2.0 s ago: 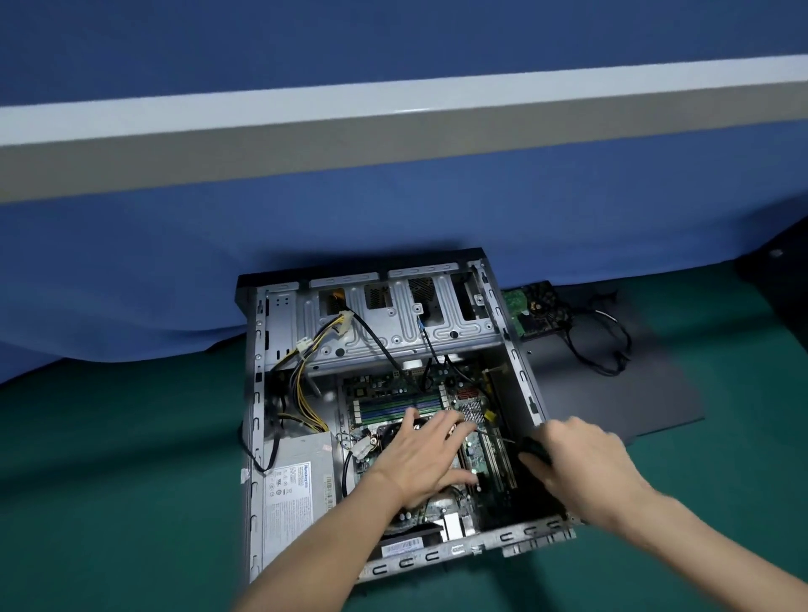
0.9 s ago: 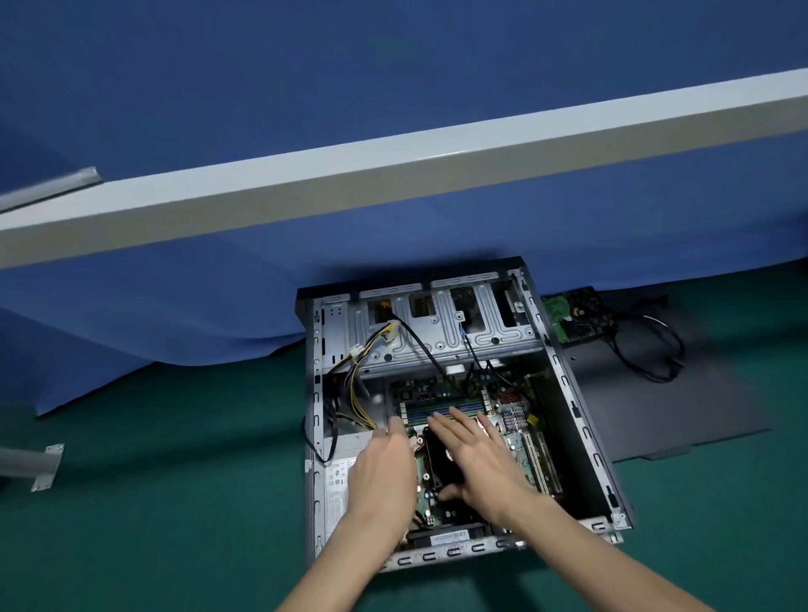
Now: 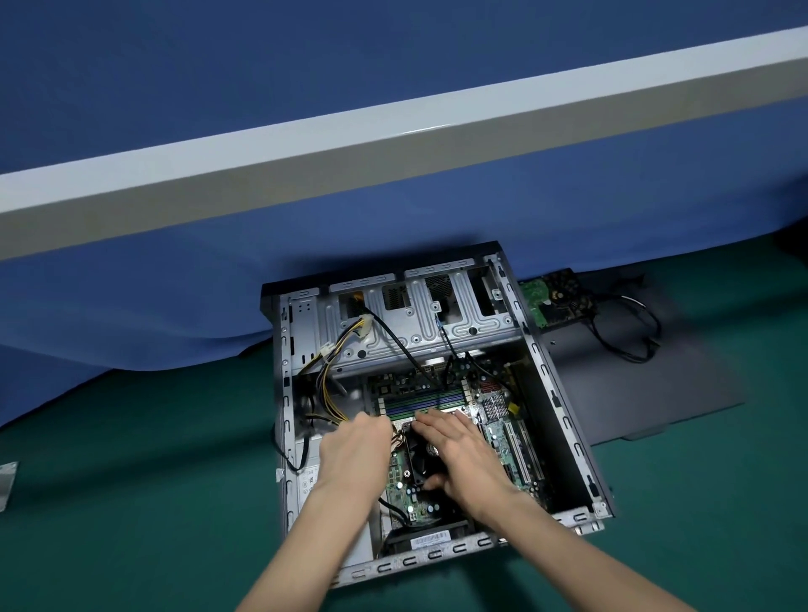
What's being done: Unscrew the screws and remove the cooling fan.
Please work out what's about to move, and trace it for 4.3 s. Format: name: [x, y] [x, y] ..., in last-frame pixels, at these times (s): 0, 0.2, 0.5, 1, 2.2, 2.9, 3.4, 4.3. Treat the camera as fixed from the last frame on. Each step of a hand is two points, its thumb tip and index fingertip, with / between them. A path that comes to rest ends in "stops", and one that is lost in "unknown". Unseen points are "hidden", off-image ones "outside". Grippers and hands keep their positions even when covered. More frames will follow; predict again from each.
left hand: [367, 439]/[375, 432] [367, 438]/[376, 430] [372, 435]/[376, 426] [382, 437]/[386, 417] [376, 421]/[384, 409] [382, 437]/[380, 446] [369, 418]/[372, 415] [384, 442]/[395, 438]
right hand: [417, 475]/[409, 409] [418, 475]/[409, 409] [419, 475]/[410, 411] [389, 445]/[396, 408] [395, 447]/[404, 454] [394, 444]/[394, 431] [394, 442]/[394, 432] [405, 448]/[393, 429]

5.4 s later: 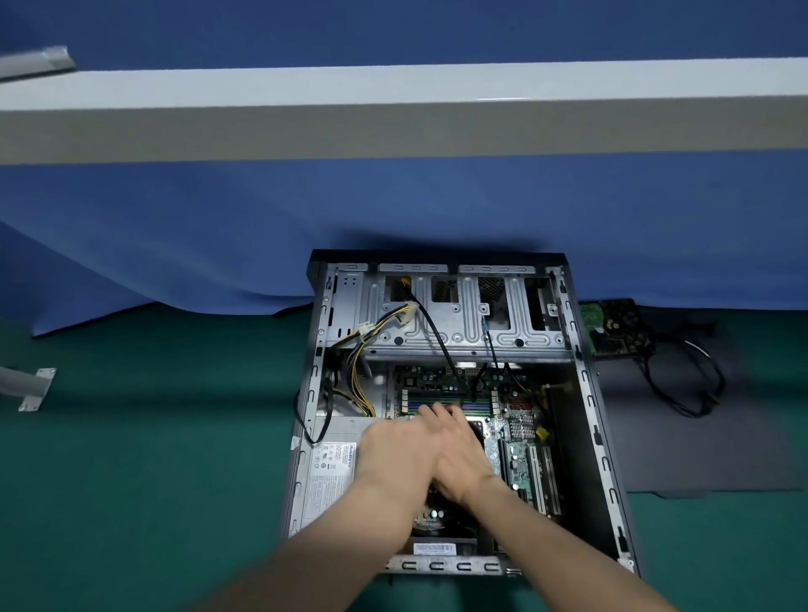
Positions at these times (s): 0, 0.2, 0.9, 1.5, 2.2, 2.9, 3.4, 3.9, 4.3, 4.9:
left hand: [399, 449]/[412, 432] [397, 427]/[401, 425] [390, 430]/[387, 419] [391, 432]/[399, 427] [403, 420]/[411, 409] [401, 475]/[361, 496] [403, 477]/[376, 487] [404, 476]/[374, 486] [405, 476]/[379, 479] [403, 470]/[394, 458]
right hand: [416, 451]/[413, 432] [417, 442]/[413, 418] [417, 444]/[409, 421] [418, 448]/[408, 420] [420, 443]/[411, 425] [396, 490]/[415, 395] [398, 483]/[415, 402] [396, 486]/[413, 407] [394, 490]/[410, 408] [397, 470]/[388, 415]

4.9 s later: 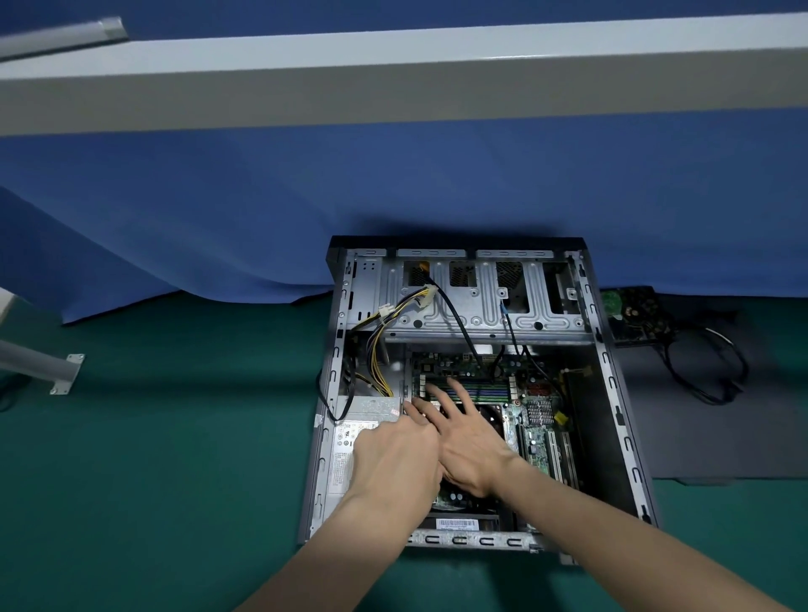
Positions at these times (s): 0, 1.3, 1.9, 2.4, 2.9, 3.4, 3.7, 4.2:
left hand: [425, 447]/[416, 436] [403, 464]/[415, 454] [412, 465]/[422, 456] [411, 454]/[420, 442] [422, 455]/[429, 446] [403, 447]/[405, 452] [407, 457]/[398, 439] [418, 440]/[400, 444]
right hand: [417, 450]/[407, 398] [419, 456]/[429, 442] [420, 452]/[426, 439] [416, 456]/[424, 436] [425, 459]/[422, 435] [423, 453]/[418, 431] [415, 453]/[429, 440] [416, 455]/[431, 441]

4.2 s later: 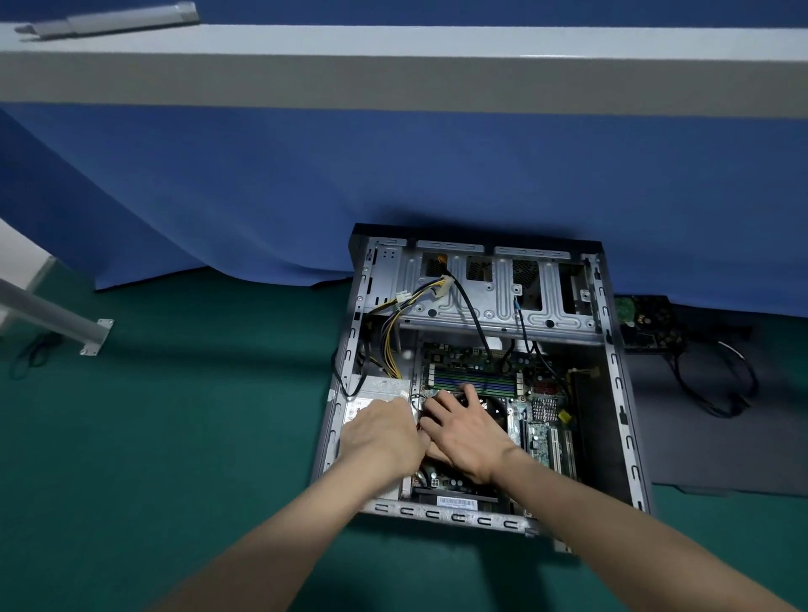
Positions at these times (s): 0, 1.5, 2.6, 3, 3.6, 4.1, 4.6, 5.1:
screwdriver with teal and black handle: hidden hidden hidden hidden [410, 393] [449, 344] [525, 324] [519, 312]
black CPU cooling fan: [484, 423] [484, 423] [484, 423] [484, 423] [477, 422] [571, 393] [748, 349] [661, 296]
left hand: [424, 422]/[406, 424] [412, 442]/[413, 422] [413, 431]/[410, 423] [415, 399]/[386, 410] [425, 388]/[393, 402] [461, 356]/[427, 370] [533, 333]/[500, 319] [521, 325]/[486, 327]
right hand: [421, 438]/[435, 428] [423, 440]/[429, 422] [424, 436]/[432, 424] [419, 449]/[435, 389] [470, 457]/[468, 377] [529, 438]/[535, 346] [679, 352]/[744, 346] [624, 295]/[679, 295]

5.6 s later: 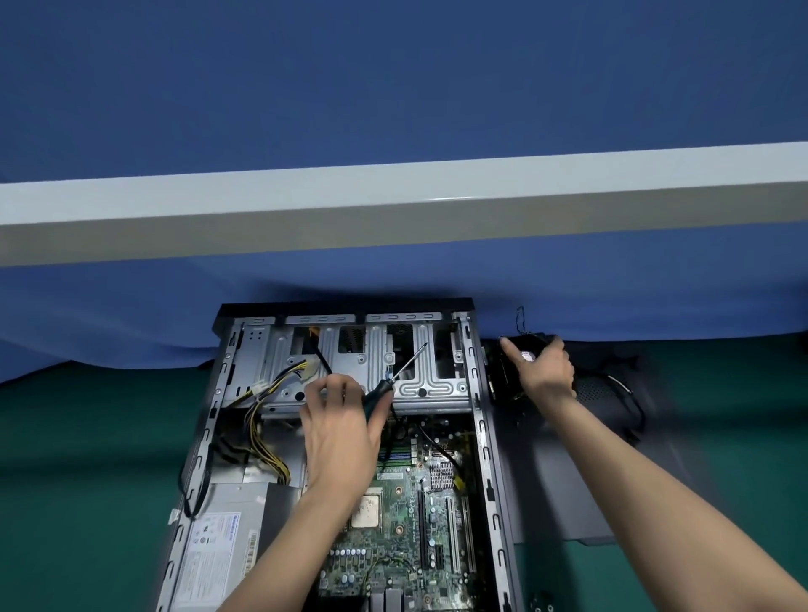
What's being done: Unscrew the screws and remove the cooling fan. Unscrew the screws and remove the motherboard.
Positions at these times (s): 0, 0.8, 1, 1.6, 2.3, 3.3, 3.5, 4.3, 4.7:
screwdriver with teal and black handle: [381, 389] [366, 454] [352, 485] [381, 476] [374, 487] [339, 530] [338, 532] [305, 559] [292, 556]
left hand: [384, 400]/[355, 406] [371, 499]/[368, 437] [320, 509]/[350, 482] [306, 525]/[320, 517] [364, 570]/[381, 550] [407, 597]/[400, 588] [409, 599]/[400, 593] [300, 582]/[298, 553] [290, 570]/[307, 515]
right hand: [503, 338]/[558, 341] [361, 430]/[356, 437] [339, 471]/[341, 477] [382, 480]/[386, 483] [368, 480]/[380, 480] [325, 535]/[339, 527] [325, 538]/[337, 528] [293, 570]/[295, 577] [301, 568]/[289, 554]

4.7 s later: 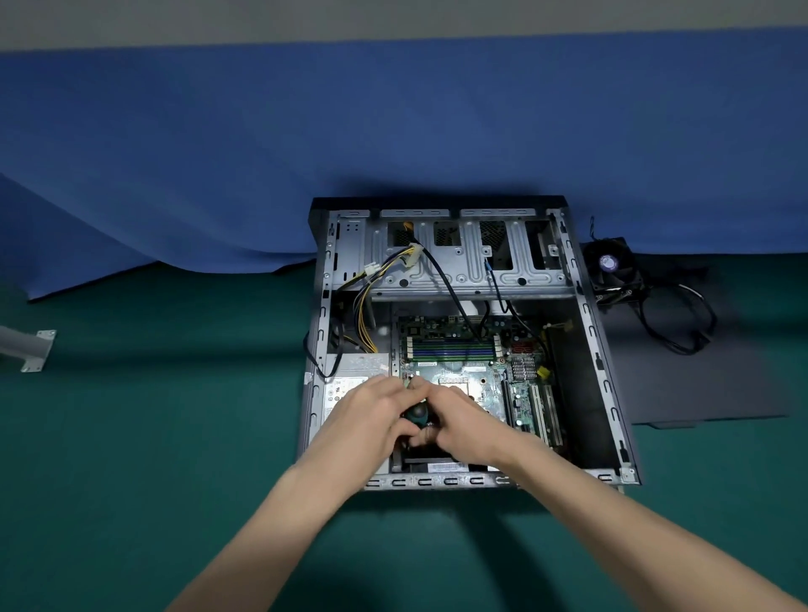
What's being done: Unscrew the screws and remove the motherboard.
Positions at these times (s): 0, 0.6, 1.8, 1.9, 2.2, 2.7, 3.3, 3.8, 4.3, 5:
screwdriver with teal and black handle: [418, 414] [414, 409] [406, 415] [407, 413] [407, 412] [407, 414] [410, 415] [406, 413] [398, 382] [388, 343]
left hand: [427, 418]/[435, 376] [424, 420]/[402, 410] [402, 412]/[429, 395] [428, 422]/[413, 401] [431, 419]/[418, 399] [405, 413]/[433, 388] [415, 414]/[435, 399] [416, 413]/[429, 393] [384, 394]/[404, 372] [368, 376]/[396, 338]
right hand: [419, 429]/[409, 416] [397, 440]/[402, 416] [404, 429]/[397, 419] [400, 436]/[398, 416] [398, 436]/[397, 411] [406, 427]/[396, 416] [408, 429]/[401, 424] [412, 430]/[398, 425] [424, 419]/[426, 424] [416, 438]/[411, 452]

